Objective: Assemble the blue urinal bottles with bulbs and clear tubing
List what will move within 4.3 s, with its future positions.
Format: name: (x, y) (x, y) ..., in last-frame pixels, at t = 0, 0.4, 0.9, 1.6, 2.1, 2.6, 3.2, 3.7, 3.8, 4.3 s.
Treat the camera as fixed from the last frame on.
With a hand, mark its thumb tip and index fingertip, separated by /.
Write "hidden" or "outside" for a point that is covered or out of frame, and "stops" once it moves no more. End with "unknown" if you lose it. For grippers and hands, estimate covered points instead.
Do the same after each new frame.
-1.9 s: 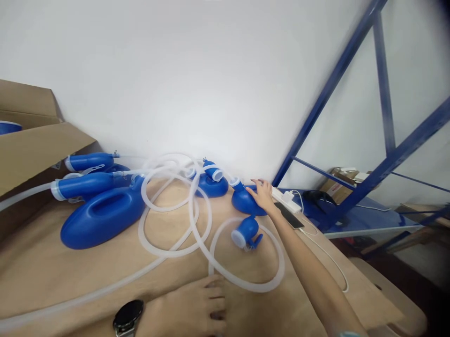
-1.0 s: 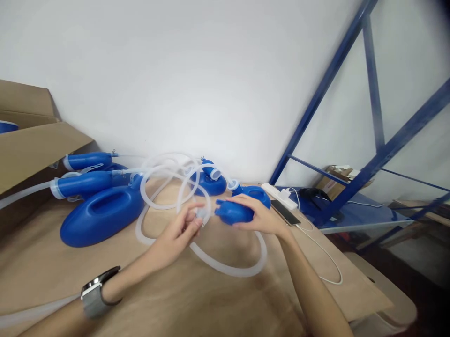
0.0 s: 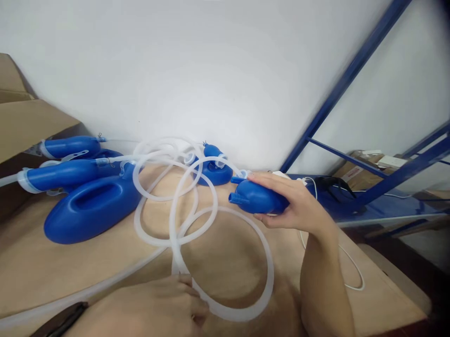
blue bulb funnel: (259, 198) (243, 211) (238, 219) (234, 203) (232, 211) (234, 207) (246, 221) (242, 217) (242, 219) (225, 215)
clear flexible tube: (224, 303) (226, 305) (218, 316) (219, 317) (221, 318) (214, 331) (222, 316) (214, 272) (213, 275) (200, 289)
translucent round cap: hidden hidden hidden (266, 205) hidden hidden (269, 214) (260, 212) (258, 212) (250, 210)
right hand: (255, 210)/(244, 178) (247, 223)/(227, 198) (233, 232)/(217, 212) (252, 228)/(232, 178) (253, 191)/(242, 196) (241, 183)/(233, 187) (251, 197)/(244, 206) (242, 185)/(245, 204) (242, 185)/(244, 204) (239, 194)/(235, 202)

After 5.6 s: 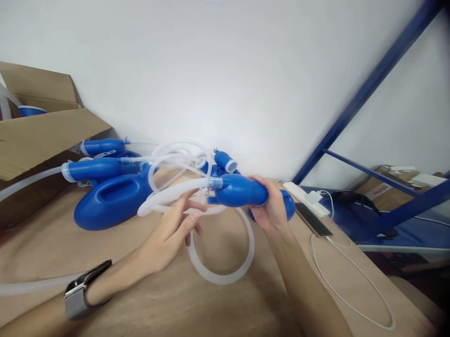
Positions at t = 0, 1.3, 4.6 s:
blue bulb funnel: (240, 191) (234, 199) (277, 189)
blue urinal bottle: (285, 206) (285, 206) (288, 223)
clear flexible tube: (218, 279) (220, 296) (220, 302)
left hand: (199, 212)/(204, 191) (204, 206)/(189, 223) (300, 192)/(300, 206)
right hand: (255, 173)/(251, 178) (245, 196)/(250, 196) (289, 202)/(285, 197)

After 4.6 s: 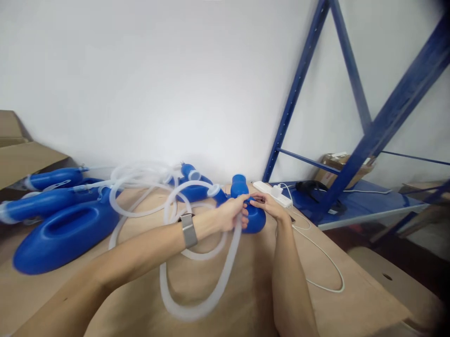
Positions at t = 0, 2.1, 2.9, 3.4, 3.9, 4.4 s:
blue bulb funnel: (240, 189) (241, 174) (241, 174) (249, 186) stops
blue urinal bottle: (254, 218) (237, 193) (241, 206) (243, 217) (242, 221) (242, 221)
clear flexible tube: (184, 314) (217, 208) (217, 208) (217, 208) (220, 231) (220, 232)
translucent round cap: hidden (245, 172) (245, 172) (265, 185) (259, 186) (258, 185)
right hand: (248, 199)/(247, 195) (239, 189)/(249, 181) (243, 188)/(250, 191) (246, 196)/(267, 184) (244, 200)/(263, 186) (245, 200)/(259, 188)

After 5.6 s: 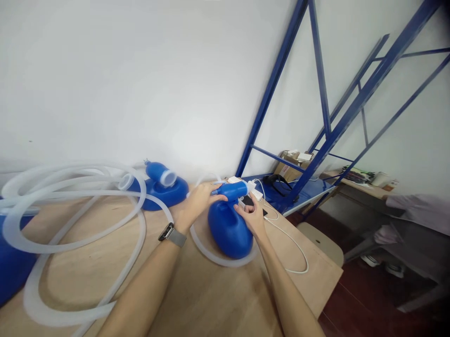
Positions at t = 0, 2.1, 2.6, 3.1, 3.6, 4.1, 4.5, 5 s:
blue bulb funnel: (233, 191) hidden (242, 205) (248, 209) (249, 211) (253, 207) (246, 208) (242, 211)
blue urinal bottle: (230, 230) hidden (253, 251) (254, 256) (254, 258) (254, 253) (252, 257) (248, 259)
clear flexible tube: (210, 256) (207, 283) (205, 282) (209, 281) (202, 321) (201, 320) (210, 320) (213, 336)
translucent round cap: (250, 188) hidden hidden (272, 207) (275, 211) (278, 212) (273, 209) (265, 209)
left hand: (227, 195)/(228, 186) (225, 205)/(228, 201) (227, 209)/(229, 205) (223, 167)/(219, 165) (210, 192)/(208, 186) (184, 220)/(182, 210) (206, 205)/(204, 197) (230, 197)/(215, 199)

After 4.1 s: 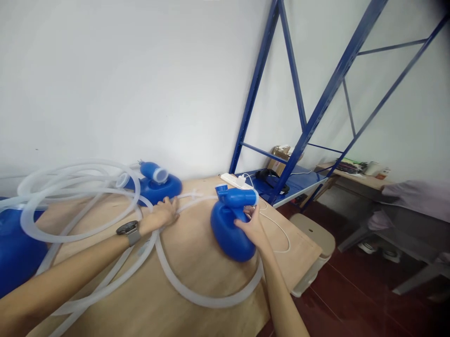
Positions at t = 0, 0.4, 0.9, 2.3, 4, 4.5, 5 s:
blue bulb funnel: (238, 198) (231, 198) (228, 201) (233, 199) (229, 200) (199, 199) (199, 199)
blue urinal bottle: (233, 232) (229, 234) (226, 236) (225, 234) (210, 246) stops
white plastic ring: hidden hidden hidden outside (109, 306) stops
white plastic ring: hidden hidden hidden hidden hidden (226, 197) (237, 197)
translucent round cap: (255, 198) (250, 195) (244, 196) (249, 195) (244, 198) (210, 224) hidden
left hand: (178, 214)/(176, 206) (197, 199)/(196, 193) (215, 189)/(203, 192) (92, 316)/(88, 335) (229, 206)/(224, 196) (202, 237)/(203, 234) unknown
right hand: (234, 219)/(246, 204) (232, 222)/(240, 200) (229, 226)/(239, 194) (238, 205)/(239, 197) (246, 184)/(248, 193) (227, 199)/(210, 199) (239, 196)/(235, 201)

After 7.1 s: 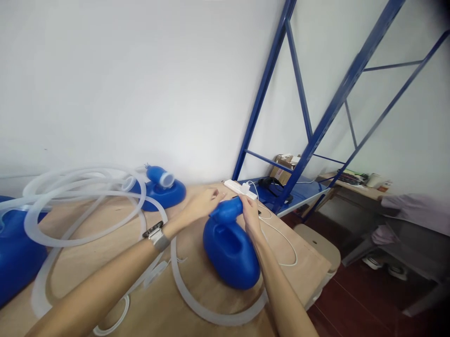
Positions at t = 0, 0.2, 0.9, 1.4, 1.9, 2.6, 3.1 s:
blue bulb funnel: (228, 210) (234, 207) (235, 201) (223, 198) stops
blue urinal bottle: (231, 254) (231, 254) (231, 254) (231, 254) (228, 234) (227, 228) (227, 228)
white plastic ring: (241, 201) (240, 206) (235, 227) (143, 301) (146, 304) stops
left hand: (225, 191)/(221, 200) (243, 216)/(233, 206) (245, 204)/(235, 193) (118, 303)/(129, 269) (64, 319)/(97, 293) outside (92, 260)/(107, 243)
right hand: (238, 192)/(239, 204) (236, 194)/(238, 204) (232, 225)/(244, 239) (150, 319)/(145, 298) (231, 249)/(235, 226) (222, 300)/(208, 273) (161, 185)/(167, 181)

